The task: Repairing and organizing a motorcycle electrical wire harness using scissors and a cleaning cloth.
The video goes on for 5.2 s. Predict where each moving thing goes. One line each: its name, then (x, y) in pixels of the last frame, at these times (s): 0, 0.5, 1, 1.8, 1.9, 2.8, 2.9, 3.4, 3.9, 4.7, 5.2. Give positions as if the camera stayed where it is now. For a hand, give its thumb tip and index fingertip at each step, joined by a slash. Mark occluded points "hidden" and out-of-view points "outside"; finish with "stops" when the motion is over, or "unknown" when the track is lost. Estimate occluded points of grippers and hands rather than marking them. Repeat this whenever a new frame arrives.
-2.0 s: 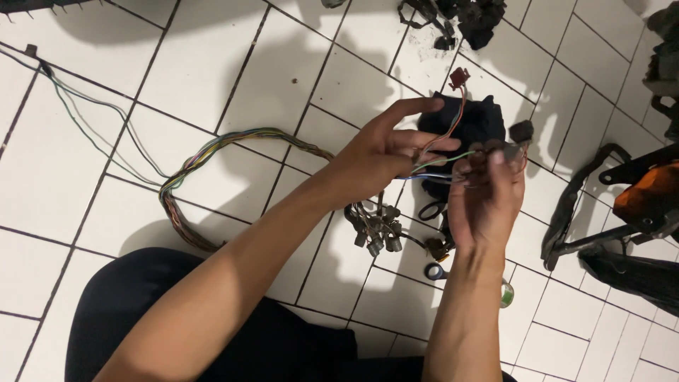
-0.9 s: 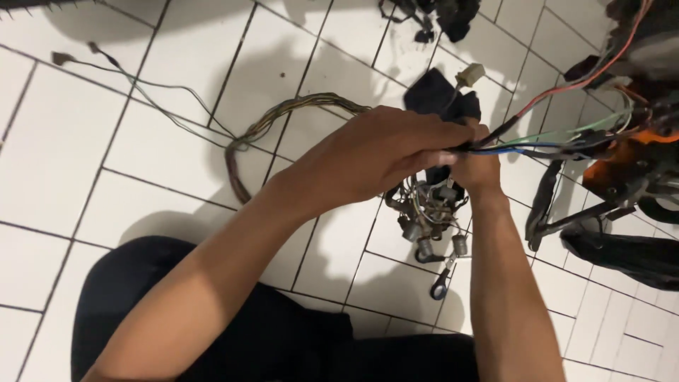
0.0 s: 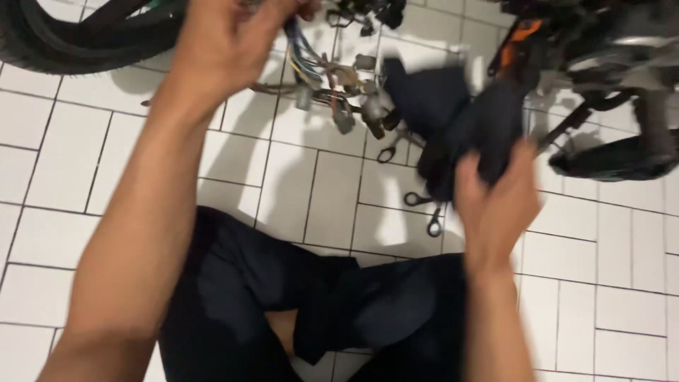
multicolored motorcycle wire harness: (313, 69) (331, 84) (294, 79) (208, 67) (228, 84) (275, 103) (287, 108) (305, 94) (312, 111) (325, 109) (309, 105)
dark cleaning cloth: (462, 122) (362, 188) (320, 177) (321, 146) (308, 156) (351, 201) (355, 186) (380, 197) (359, 190) (572, 252) (513, 210)
left hand: outside (308, 5)/(330, 15) unknown
right hand: (458, 155)/(490, 146) (369, 159)/(376, 149) (322, 204)/(333, 188) (317, 158)/(323, 140) (284, 160)/(292, 136) (343, 203)/(380, 193) (345, 180)/(372, 167) (418, 197)/(432, 206) (410, 178)/(423, 179) (592, 245)/(586, 238) (489, 212)/(524, 212)

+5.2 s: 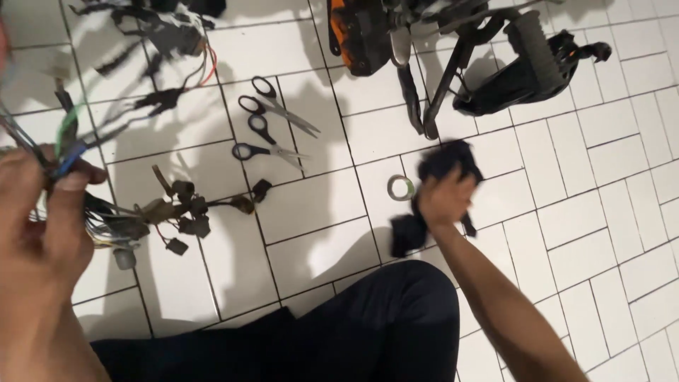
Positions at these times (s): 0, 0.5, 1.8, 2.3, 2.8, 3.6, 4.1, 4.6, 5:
multicolored motorcycle wire harness: (106, 218) (111, 220) (131, 209) (117, 227) (88, 223) (41, 231) (23, 240) (5, 244) (35, 228)
dark cleaning cloth: (440, 180) (310, 141) (501, 236) (336, 141) (374, 182) (296, 204) (274, 242) (292, 243) (245, 177)
left hand: (72, 180)/(80, 185) (74, 186)/(85, 185) (107, 178)/(124, 181) (86, 190)/(103, 198) (70, 180)/(62, 166) (16, 184)/outside outside outside outside
right hand: (427, 180)/(460, 166) (345, 107)/(363, 93) (524, 215)/(535, 220) (357, 124)/(365, 115) (381, 166)/(401, 152) (257, 224)/(292, 205) (256, 266)/(280, 240) (275, 241)/(305, 226) (239, 193)/(248, 179)

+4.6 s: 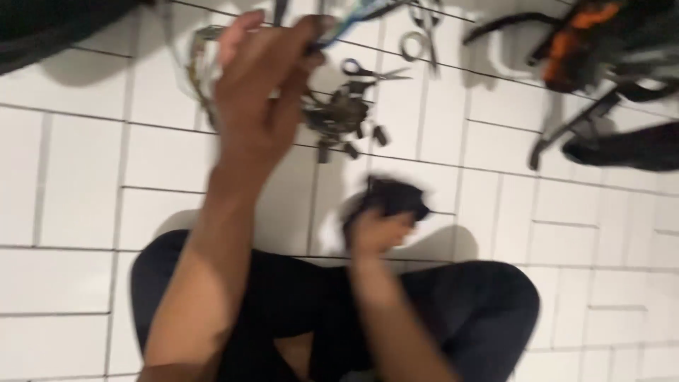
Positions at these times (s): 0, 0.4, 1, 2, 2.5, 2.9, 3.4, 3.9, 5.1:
multicolored motorcycle wire harness: (318, 106) (290, 102) hidden (401, 127) (380, 107) (371, 119) (388, 119) (400, 118) (405, 125)
dark cleaning cloth: (387, 204) (375, 129) (525, 214) (427, 150) stops
left hand: (305, 61)/(313, 26) (252, 58)/(241, 16) unknown
right hand: (379, 196)/(408, 194) (372, 141)/(381, 131) (516, 208)/(541, 215) (447, 124)/(431, 109) (392, 105)/(385, 104) (396, 94)/(385, 94) (421, 99)/(414, 83) (425, 101)/(422, 90) (455, 84)/(439, 96)

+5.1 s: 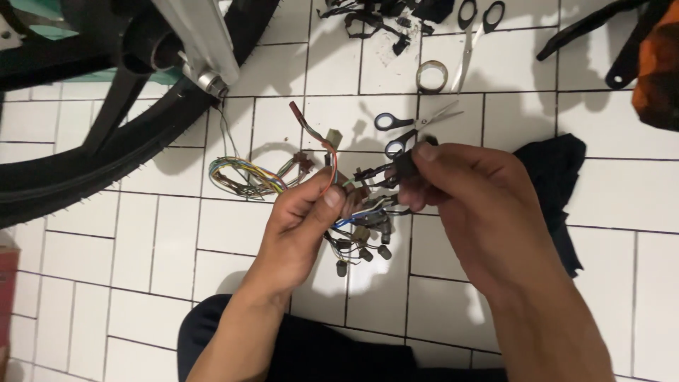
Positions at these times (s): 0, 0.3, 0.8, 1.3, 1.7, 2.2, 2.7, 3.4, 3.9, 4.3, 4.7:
multicolored motorcycle wire harness: (355, 218) (358, 215) (360, 214) (362, 218) (364, 218) (369, 212) (369, 212) (365, 216) (357, 217) (358, 240) (368, 242)
left hand: (339, 193)/(352, 212) (338, 192)/(348, 214) (342, 199)/(349, 216) (342, 206)/(350, 224) (345, 207)/(353, 224) (359, 200)/(375, 207) (356, 200)/(367, 216) (353, 196)/(363, 212) (309, 201)/(319, 169) (323, 204)/(308, 189) (326, 199)/(310, 177)
right hand: (432, 150)/(410, 169) (426, 159)/(400, 179) (421, 174)/(398, 196) (418, 179)/(388, 197) (420, 174)/(392, 194) (436, 140)/(410, 144) (403, 173)/(398, 146) (390, 198)/(391, 170) (385, 174)/(377, 158) (370, 199)/(367, 175) (375, 192)/(368, 166)

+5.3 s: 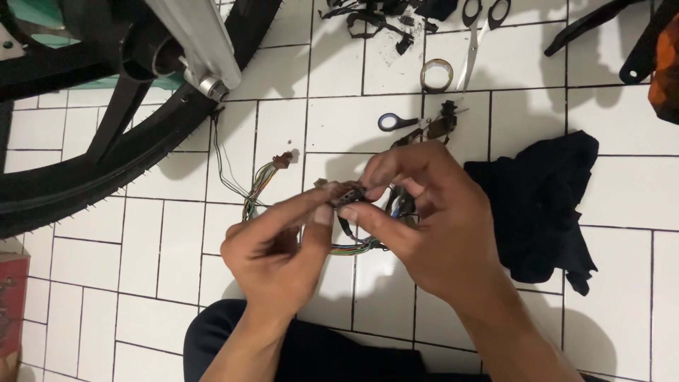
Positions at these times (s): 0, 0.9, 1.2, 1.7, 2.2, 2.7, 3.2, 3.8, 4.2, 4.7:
multicolored motorcycle wire harness: (366, 244) (367, 245) (351, 249) (371, 244) (384, 225) (350, 222) (350, 227) (355, 221) (369, 210) (372, 208)
left hand: (328, 207)/(322, 187) (324, 200)/(320, 181) (315, 194)/(313, 180) (310, 167)/(332, 149) (392, 221)/(391, 187) (353, 186)/(363, 178) (347, 181)/(362, 172) (338, 171)/(356, 160) (322, 161)/(333, 136) (210, 166)/(214, 126)
right hand: (352, 213)/(376, 180) (370, 198)/(372, 175) (353, 217)/(349, 175) (381, 172)/(383, 148) (412, 150)/(414, 133) (428, 134)/(429, 112) (394, 161)/(380, 159) (382, 160)/(379, 159) (400, 151)/(405, 145) (418, 147)/(417, 143)

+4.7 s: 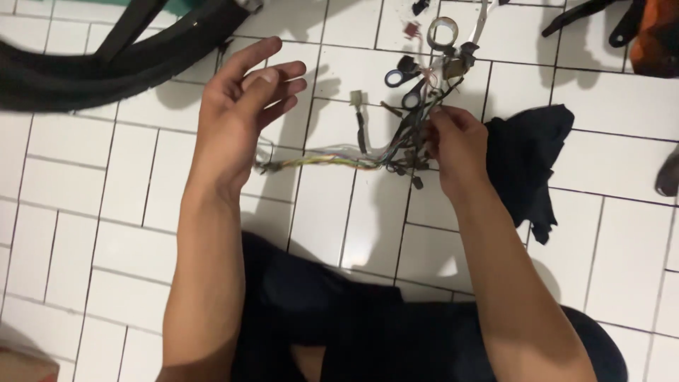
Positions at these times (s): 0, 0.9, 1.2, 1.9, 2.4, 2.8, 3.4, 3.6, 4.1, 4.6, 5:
multicolored motorcycle wire harness: (382, 161) (375, 157) (380, 170) (391, 159) (379, 164) (379, 161) (372, 153) (365, 145) (385, 142) (393, 144) (391, 145)
left hand: (273, 74)/(277, 40) (274, 143)/(273, 133) (291, 147)/(293, 133) (293, 142)/(301, 132) (288, 143)/(298, 134) (283, 140)/(295, 134) (270, 134)/(286, 130) (270, 130)/(284, 120) (290, 135)/(288, 123) (292, 144)/(279, 124) (292, 146)/(280, 126)
right hand: (436, 109)/(433, 108) (455, 119)/(457, 118) (447, 110)/(451, 103) (452, 170)/(447, 167) (387, 169)/(388, 174) (388, 177)/(391, 163) (393, 160)/(392, 149) (375, 158)/(380, 137) (408, 150)/(434, 133) (445, 150)/(483, 135) (445, 149)/(481, 136)

